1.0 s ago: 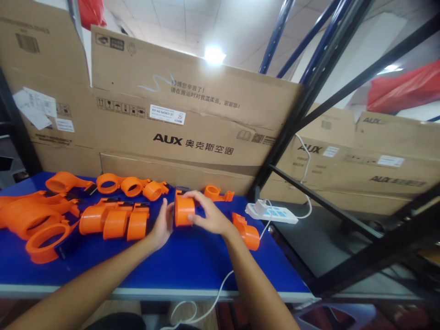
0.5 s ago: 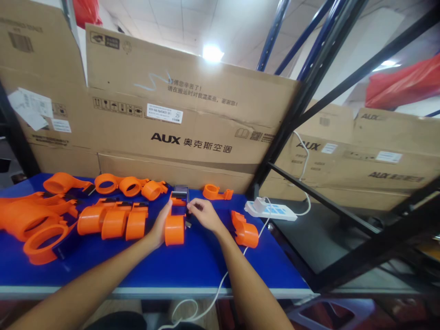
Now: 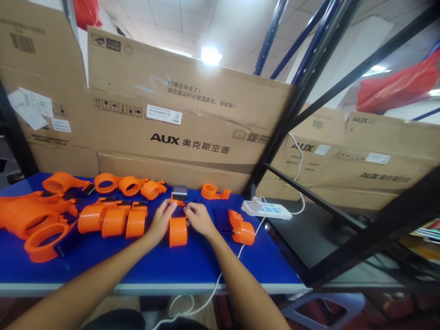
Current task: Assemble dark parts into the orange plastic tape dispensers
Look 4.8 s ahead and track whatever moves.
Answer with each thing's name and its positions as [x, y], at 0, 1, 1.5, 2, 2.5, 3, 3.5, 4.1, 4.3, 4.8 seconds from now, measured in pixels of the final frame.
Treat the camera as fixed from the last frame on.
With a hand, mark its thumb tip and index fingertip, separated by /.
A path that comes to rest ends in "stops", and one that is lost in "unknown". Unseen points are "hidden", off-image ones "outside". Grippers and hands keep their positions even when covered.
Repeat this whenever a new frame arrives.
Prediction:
dark blue plastic flap: [181, 212] [182, 210] [182, 212] [212, 207] hidden hidden hidden hidden hidden hidden
right hand: [185, 208]/[189, 216] [187, 206]/[190, 216] [187, 209]/[188, 216] [212, 199]/[211, 193] [224, 209]/[224, 201] [210, 200]/[206, 193] [186, 208]/[186, 191] [186, 209]/[182, 197] [183, 209]/[183, 195] [187, 211]/[182, 198]

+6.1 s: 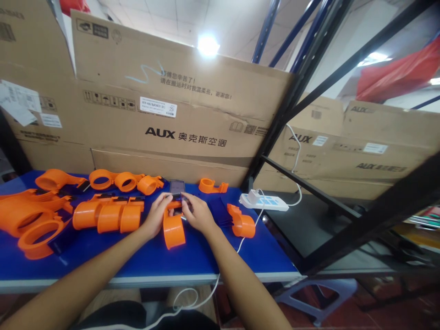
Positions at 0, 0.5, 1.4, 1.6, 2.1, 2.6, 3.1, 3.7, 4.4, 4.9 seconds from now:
small blue blade guard: [177, 197] [178, 199] [210, 191] [202, 199] hidden hidden hidden hidden hidden hidden
left hand: [172, 196]/[174, 196] [174, 199]/[174, 202] [170, 195]/[167, 200] [170, 196]/[167, 200] [171, 196]/[168, 200] [171, 196]/[168, 199] [173, 197]/[172, 201] [166, 191]/[167, 198] [172, 196]/[174, 200] [178, 201]/[179, 205]
right hand: [184, 204]/[180, 193] [181, 206]/[179, 189] [210, 191]/[207, 188] [204, 193]/[204, 189] [207, 188]/[200, 187] [204, 188]/[197, 188] [184, 196]/[182, 193] [188, 197]/[187, 192] [186, 199]/[183, 198] [183, 199]/[182, 201]

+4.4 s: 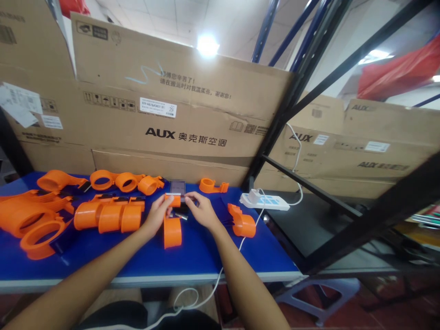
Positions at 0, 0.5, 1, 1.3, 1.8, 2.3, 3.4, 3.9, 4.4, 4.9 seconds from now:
orange tape dispenser: [173, 227] [174, 232] [169, 222] [168, 223] [170, 224] [172, 229] [188, 193] [203, 191] [181, 197] [161, 197]
orange tape dispenser: [149, 185] [149, 185] [149, 185] [149, 185] [149, 185] [149, 185] [149, 185] [149, 185] [151, 186] [149, 163]
metal blade strip: [173, 194] [179, 199] [191, 196] hidden hidden hidden hidden hidden hidden hidden
left hand: [173, 197]/[175, 200] [179, 202]/[180, 205] [165, 192]/[163, 201] [165, 193]/[163, 200] [167, 194]/[164, 200] [176, 199]/[176, 202] [183, 207]/[175, 186] [193, 237]/[200, 229] [155, 183]/[153, 173] [152, 165]/[150, 156]
right hand: [186, 199]/[184, 198] [183, 200]/[182, 201] [193, 197]/[193, 199] [181, 214]/[182, 212] [181, 217]/[180, 216] [185, 199]/[182, 196] [188, 194]/[195, 178] [205, 186]/[206, 180] [191, 186]/[185, 188] [164, 186]/[164, 189]

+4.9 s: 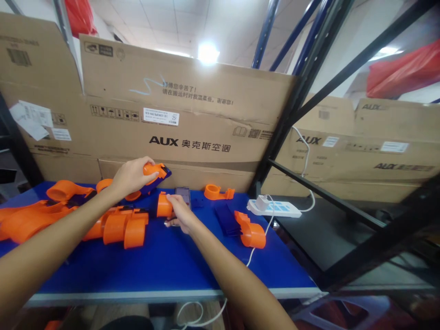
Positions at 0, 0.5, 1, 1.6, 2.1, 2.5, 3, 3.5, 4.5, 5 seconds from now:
orange tape dispenser: [153, 172] [171, 178] [187, 195] [184, 222] [183, 224] [183, 224] [178, 222] [178, 224] [178, 228] [182, 230]
dark blue plastic flap: [151, 185] [178, 192] [197, 199] [186, 207] [185, 208] [184, 208] [186, 206] hidden hidden hidden
small blue blade guard: [167, 171] [195, 169] [197, 179] [185, 192] [182, 193] [182, 193] hidden hidden [182, 195] [184, 197]
left hand: [156, 174]/[154, 165] [179, 175]/[173, 169] [194, 206]/[186, 188] [182, 197]/[183, 192] stops
right hand: [167, 195]/[168, 197] [166, 197]/[166, 197] [198, 189]/[199, 186] [189, 204]/[190, 210] [192, 205]/[197, 212] [192, 204]/[197, 213] [189, 205]/[191, 213] [219, 198]/[218, 195] [201, 202]/[203, 196] [189, 207]/[190, 191]

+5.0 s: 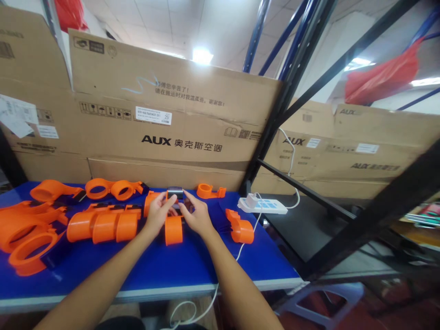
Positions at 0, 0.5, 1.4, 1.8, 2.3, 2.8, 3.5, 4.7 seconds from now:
small blue blade guard: [176, 194] [175, 195] [175, 191] [177, 194] [176, 196] [175, 196] [176, 197] [203, 195]
right hand: [181, 204]/[182, 188] [184, 205]/[181, 190] [184, 201]/[180, 190] [185, 204]/[182, 190] [183, 209]/[180, 192] [181, 207]/[181, 191] [182, 206]/[180, 192] [206, 191]/[203, 191]

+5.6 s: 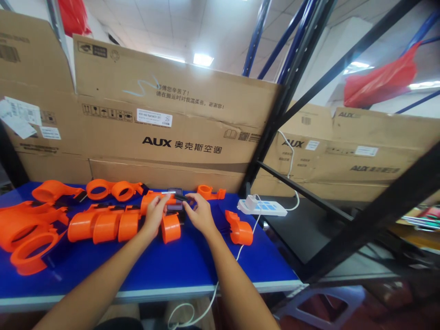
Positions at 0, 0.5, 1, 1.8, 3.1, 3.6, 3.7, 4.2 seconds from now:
orange tape dispenser: [170, 224] [162, 217] [168, 223] [170, 230] [164, 222] [170, 216] [170, 212] [192, 189]
metal blade strip: [168, 192] [154, 187] [164, 190] [176, 197] hidden hidden hidden hidden
left hand: [169, 195]/[166, 202] [152, 188]/[155, 201] [163, 193]/[163, 201] [175, 199]/[175, 204] [158, 189]/[160, 205] [155, 188]/[163, 199] [152, 189]/[162, 196] [163, 190]/[173, 191]
right hand: [185, 202]/[185, 196] [180, 209]/[178, 203] [181, 206]/[176, 202] [183, 199]/[181, 198] [179, 216]/[178, 216] [183, 203]/[177, 206] [182, 207]/[174, 203] [196, 192]/[198, 184]

